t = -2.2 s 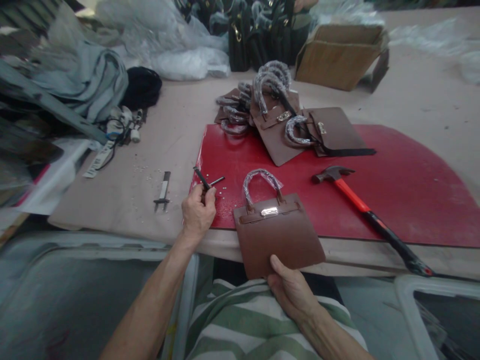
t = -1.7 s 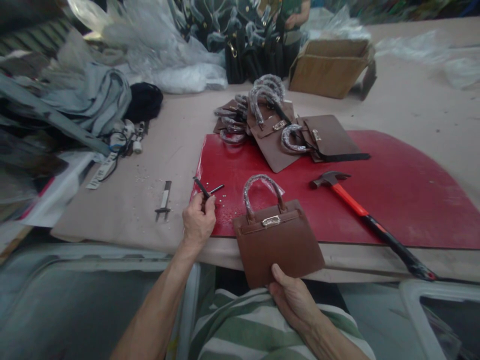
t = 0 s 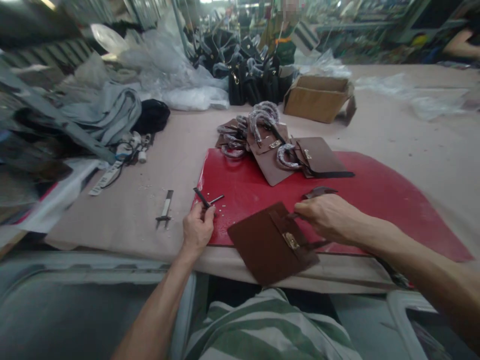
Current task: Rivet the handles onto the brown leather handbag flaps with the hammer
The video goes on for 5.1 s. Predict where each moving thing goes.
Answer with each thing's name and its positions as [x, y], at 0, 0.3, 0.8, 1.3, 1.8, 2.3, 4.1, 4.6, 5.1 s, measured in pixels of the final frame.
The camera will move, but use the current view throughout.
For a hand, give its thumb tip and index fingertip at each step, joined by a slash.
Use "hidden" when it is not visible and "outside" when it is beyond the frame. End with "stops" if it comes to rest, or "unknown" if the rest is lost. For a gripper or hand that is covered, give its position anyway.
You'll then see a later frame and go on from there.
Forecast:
brown leather handbag flap with wrapped handle: [275, 249] [270, 231] [275, 236] [270, 235] [272, 223] [267, 218] [264, 227] [262, 224] [268, 217]
flat black metal punch: [202, 198] [202, 199] [203, 198] [203, 199] [261, 218] [269, 226] [187, 197] stops
silver two-pronged metal punch: [166, 209] [166, 209] [166, 209] [166, 209] [166, 209] [166, 209] [155, 208] [228, 218] [256, 220]
left hand: [212, 208]/[212, 208] [213, 208]/[212, 208] [213, 208]/[212, 208] [214, 208]/[210, 209] [272, 226]/[266, 221] [278, 235]/[276, 229] [163, 218]/[156, 215] [250, 227]/[248, 220] [273, 228]/[273, 224]

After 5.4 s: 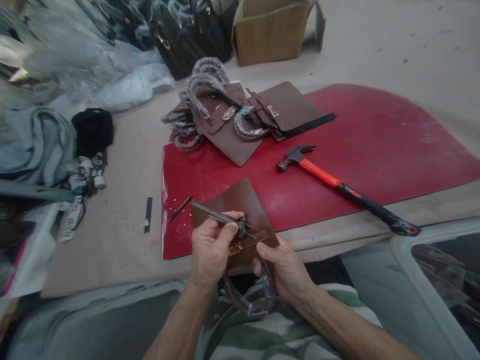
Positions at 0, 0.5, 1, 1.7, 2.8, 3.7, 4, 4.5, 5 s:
brown leather handbag flap with wrapped handle: [235, 210] [235, 210] [234, 209] [232, 210] [228, 221] [224, 215] [226, 212] [226, 207] [223, 205]
silver two-pronged metal punch: [221, 216] [223, 220] [224, 220] [227, 222] [215, 227] [216, 221] [220, 216] [222, 211] [235, 205]
left hand: [236, 223]/[236, 215] [239, 225]/[241, 219] [240, 226]/[241, 219] [240, 228]/[244, 221] [233, 229]/[237, 221] [232, 229]/[236, 220] [235, 223]/[240, 215] [239, 215]/[245, 208] [246, 212]/[250, 208]
right hand: [257, 244]/[252, 241] [256, 245]/[250, 243] [256, 244]/[251, 242] [255, 244]/[250, 243] [251, 255]/[246, 255] [249, 248]/[244, 248] [249, 242]/[247, 243] [249, 236]/[249, 232] [251, 242]/[253, 242]

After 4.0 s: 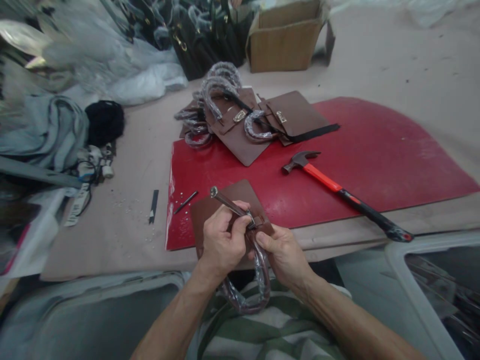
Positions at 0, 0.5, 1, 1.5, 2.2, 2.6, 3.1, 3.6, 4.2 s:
silver two-pronged metal punch: [233, 206] [237, 198] [246, 195] [253, 200] [257, 199] [256, 200] [257, 200] [256, 207] [190, 210]
claw hammer with orange and black handle: [338, 189] [338, 189] [338, 189] [339, 186] [350, 206] [374, 208] [353, 193] [338, 191] [338, 191]
left hand: [242, 217]/[247, 209] [247, 209]/[253, 203] [252, 208]/[257, 204] [255, 211]/[259, 209] [255, 212]/[260, 211] [254, 212]/[260, 212] [255, 212]/[261, 211] [258, 213]/[263, 211] [207, 213]/[209, 208]
right hand: [255, 235]/[252, 237] [255, 229]/[254, 227] [256, 236]/[257, 237] [332, 201]/[331, 191] [341, 206]/[357, 225] [362, 232]/[381, 245] [343, 190]/[354, 204] [271, 222]/[265, 206] [282, 241]/[274, 234]

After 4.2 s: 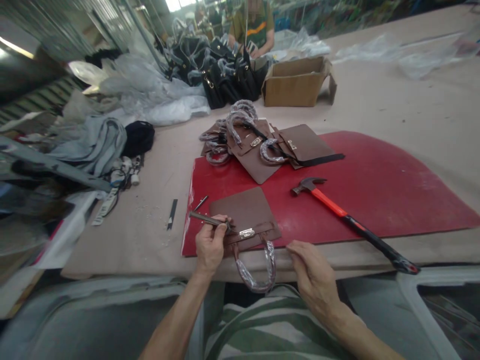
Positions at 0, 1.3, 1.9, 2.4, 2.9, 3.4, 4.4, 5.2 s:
brown leather handbag flap with wrapped handle: [242, 218] [262, 226] [260, 228] [260, 223] [259, 222] [257, 222] [266, 228] [268, 218]
silver two-pronged metal punch: [211, 220] [216, 240] [209, 237] [210, 235] [207, 236] [208, 241] [214, 235] [221, 224]
left hand: [225, 224]/[226, 219] [233, 245]/[234, 239] [223, 240]/[224, 236] [223, 240]/[227, 237] [223, 244]/[227, 239] [224, 250]/[228, 244] [228, 244]/[232, 240] [236, 233]/[239, 229]
right hand: [292, 256]/[285, 250] [257, 266]/[250, 240] [251, 261]/[243, 247] [251, 257]/[244, 240] [248, 255]/[245, 236] [248, 258]/[243, 236] [257, 265]/[256, 279] [256, 246]/[253, 257]

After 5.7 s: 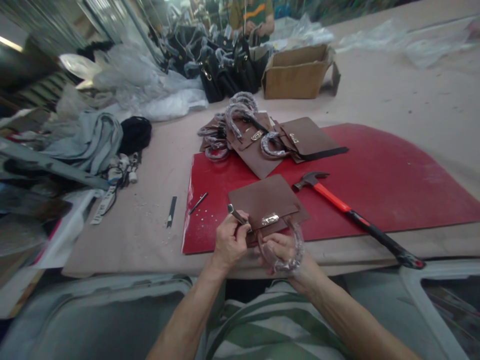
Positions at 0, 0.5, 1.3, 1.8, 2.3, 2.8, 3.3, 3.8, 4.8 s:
silver two-pronged metal punch: [238, 216] [244, 217] [247, 216] [248, 222] [248, 217] [244, 219] [145, 213] [157, 223] [157, 223]
claw hammer with orange and black handle: [347, 210] [348, 210] [354, 220] [331, 232] [354, 206] [362, 207] stops
left hand: [244, 224]/[248, 220] [249, 228]/[252, 224] [248, 229]/[255, 226] [248, 228]/[253, 227] [248, 228]/[253, 226] [248, 227]/[252, 222] [156, 221]/[156, 230] [253, 231]/[254, 228] [240, 236]/[253, 231]
right hand: [265, 242]/[259, 244] [349, 219]/[344, 214] [337, 228]/[349, 242] [323, 233]/[334, 246] [343, 207]/[357, 225] [290, 215]/[285, 213] [287, 215]/[280, 214] [289, 219]/[282, 218] [295, 227]/[282, 223]

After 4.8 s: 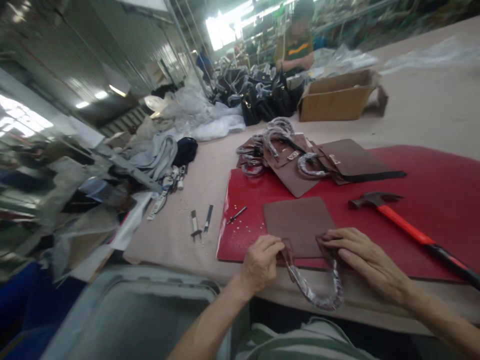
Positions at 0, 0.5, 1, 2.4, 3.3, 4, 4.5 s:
flat black metal punch: [209, 217] [209, 217] hidden [282, 232] [288, 234] [292, 232] [294, 232]
left hand: [274, 251]/[287, 249] [211, 216]/[209, 214] unknown
right hand: [336, 251]/[320, 245] [328, 249]/[319, 243] [328, 250]/[322, 247] [330, 251]/[321, 239] [328, 251]/[321, 241] [329, 252]/[322, 242] [340, 250]/[331, 242]

